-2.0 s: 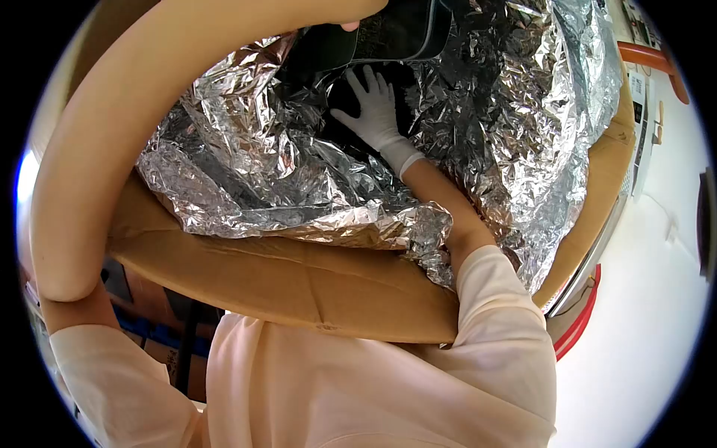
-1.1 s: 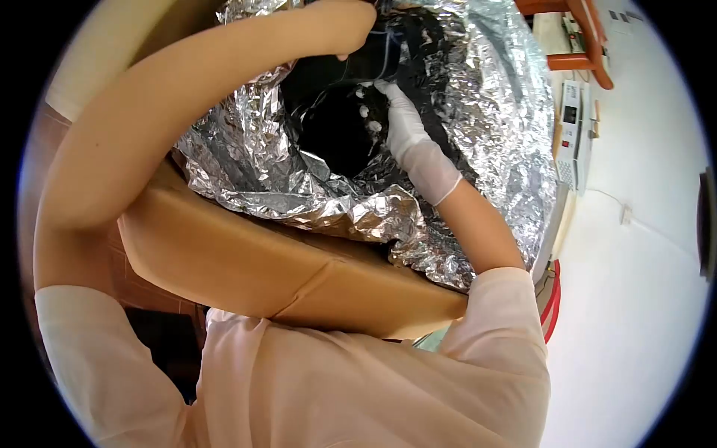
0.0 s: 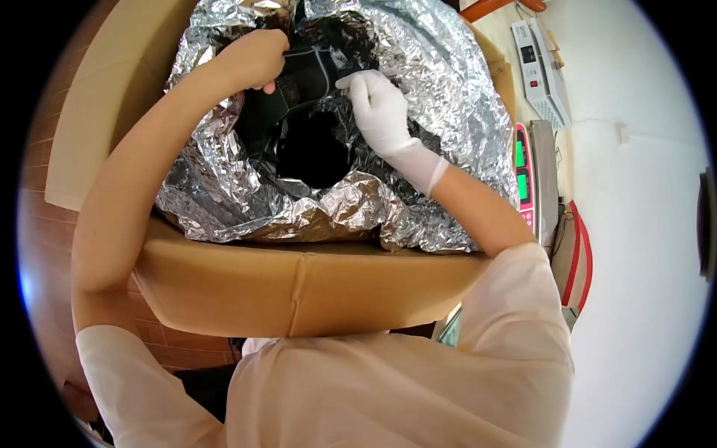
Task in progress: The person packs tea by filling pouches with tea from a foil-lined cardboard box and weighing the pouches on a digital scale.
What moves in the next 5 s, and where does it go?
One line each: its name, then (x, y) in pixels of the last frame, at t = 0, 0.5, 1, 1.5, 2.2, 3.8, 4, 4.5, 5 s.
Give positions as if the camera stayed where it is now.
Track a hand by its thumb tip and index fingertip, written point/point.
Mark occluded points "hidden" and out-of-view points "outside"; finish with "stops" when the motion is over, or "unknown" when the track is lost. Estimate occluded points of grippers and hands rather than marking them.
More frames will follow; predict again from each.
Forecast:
green stand-up tea pouch: (286, 95) (276, 84) (280, 96) (378, 75) (643, 221) (593, 204) stops
left hand: (274, 54)/(282, 53) (253, 66)/(247, 64) (278, 55)/(275, 67) outside (685, 194)/(678, 195) (667, 139)/(659, 138) (670, 132)/(661, 130) (465, 127)/(448, 113) (393, 109)/(395, 100)
right hand: (355, 77)/(344, 83) (301, 124)/(304, 110) (304, 146)/(301, 136) (384, 167)/(387, 169) (419, 183)/(410, 178) (438, 173)/(424, 167) (473, 169)/(450, 155) (657, 205)/(655, 193) (616, 194)/(612, 197)

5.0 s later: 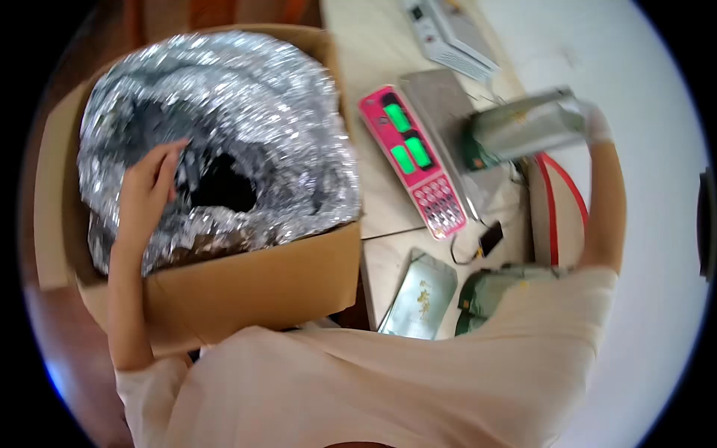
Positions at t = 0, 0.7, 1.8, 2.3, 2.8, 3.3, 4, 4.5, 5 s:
large silver foil liner bag: (218, 151) (218, 151) (218, 151) (218, 151) (218, 151) (218, 151) (218, 151) (218, 151) (189, 190)
left hand: (172, 155)/(183, 144) (152, 150)/(161, 140) (164, 159)/(174, 149) (164, 159)/(174, 149) (164, 160)/(174, 151) (164, 161)/(174, 152) (122, 148)/(133, 135) (180, 194)/(176, 178) (209, 260)/(217, 255)
right hand: (555, 112)/(553, 119) (551, 133)/(545, 136) (586, 111)/(579, 104) (577, 93)/(568, 89) (592, 77)/(593, 80) (592, 83)/(591, 86) (193, 150)/(192, 150) (215, 162)/(227, 170) (212, 178)/(228, 176)

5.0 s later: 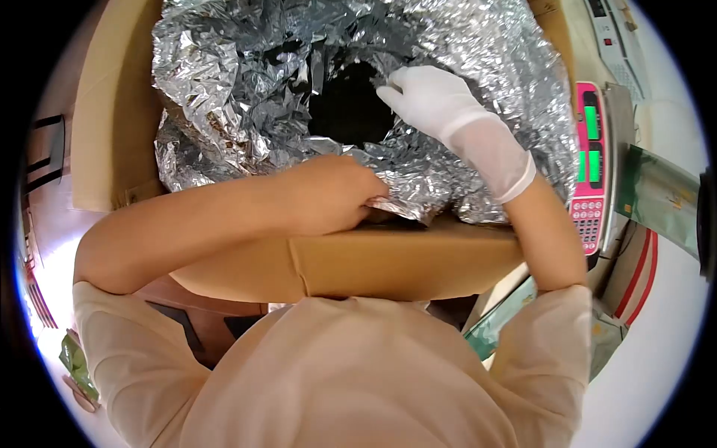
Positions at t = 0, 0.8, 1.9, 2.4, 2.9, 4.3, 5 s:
large silver foil liner bag: (358, 106) (341, 89) (311, 56) (315, 62) (321, 66) (317, 121) (316, 98)
left hand: (359, 210)/(370, 205) outside unknown
right hand: (382, 97)/(399, 100) (251, 134)/(239, 113) (439, 25)/outside (484, 82)/(476, 62) (346, 156)/(349, 81) (375, 163)/(376, 158) (384, 113)/(386, 109)

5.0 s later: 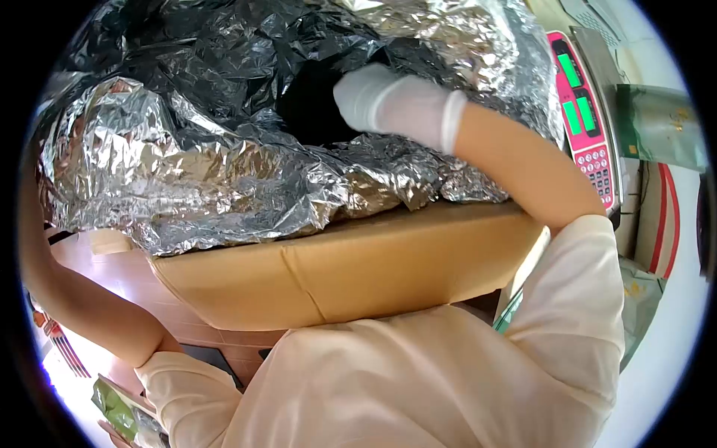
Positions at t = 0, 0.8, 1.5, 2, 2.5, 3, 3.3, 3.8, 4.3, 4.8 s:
green stand-up tea pouch: (661, 125) (661, 125) (661, 125) (661, 125) (661, 125) (658, 122) (668, 134) hidden (145, 300) (204, 340)
large silver foil liner bag: (297, 112) (317, 43) stops

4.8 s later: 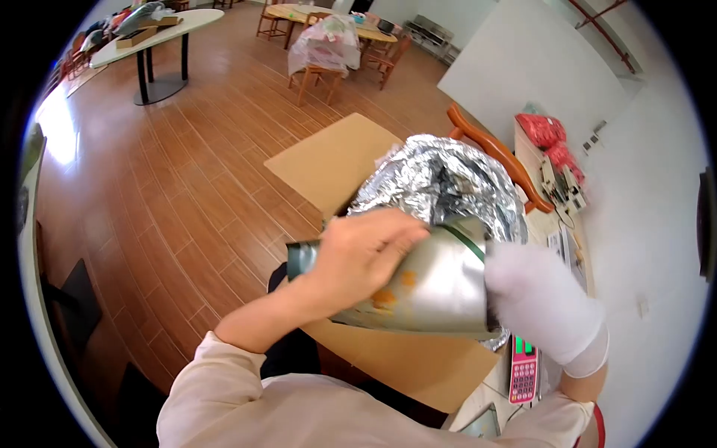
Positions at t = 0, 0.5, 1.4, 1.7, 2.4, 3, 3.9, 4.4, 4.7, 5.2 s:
green stand-up tea pouch: (409, 280) (413, 287) (364, 241) (365, 226) (575, 293) (587, 345) (585, 345) (584, 346) (592, 341) (547, 402)
left hand: (418, 233)/(415, 229) (441, 235)/(440, 234) (395, 181)/(390, 182) (399, 180)/(404, 173) (559, 218)/(561, 207) (498, 253)/(506, 253) (474, 268)/(480, 270) (471, 268)/(478, 270) (469, 270)/(477, 271) (444, 295)/(451, 272)
right hand: (486, 291)/(465, 273) (410, 300)/(394, 286) (466, 260)/(460, 253) (483, 261)/(471, 264) (623, 296)/(617, 298) (612, 343)/(608, 349) (624, 349)/(619, 351) (614, 335)/(617, 343) (615, 342)/(612, 343) (599, 374)/(607, 367)

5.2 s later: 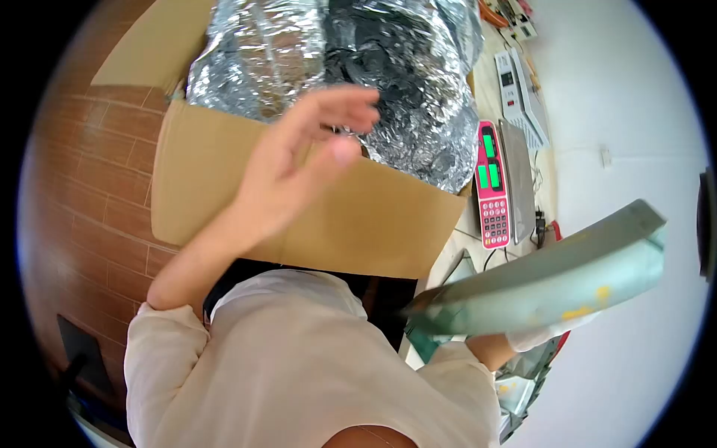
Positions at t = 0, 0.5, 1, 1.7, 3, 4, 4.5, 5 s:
green stand-up tea pouch: (543, 286) (374, 240) (324, 304) (349, 301) (312, 296) (329, 294) (319, 292) (319, 292)
left hand: (359, 149)/(367, 98) (323, 198)/(333, 177) (310, 268)/(326, 256) (350, 279)/(366, 267) (318, 302)/(330, 297) (361, 290)/(379, 299) (361, 298)/(373, 301) (363, 308)/(374, 311)
right hand: (605, 262)/(611, 251) (443, 254)/(449, 233) (385, 318)/(388, 297) (373, 291)/(368, 270) (348, 326)/(345, 312) (383, 323)/(389, 322) (377, 322)/(381, 328) (372, 332)/(375, 332)

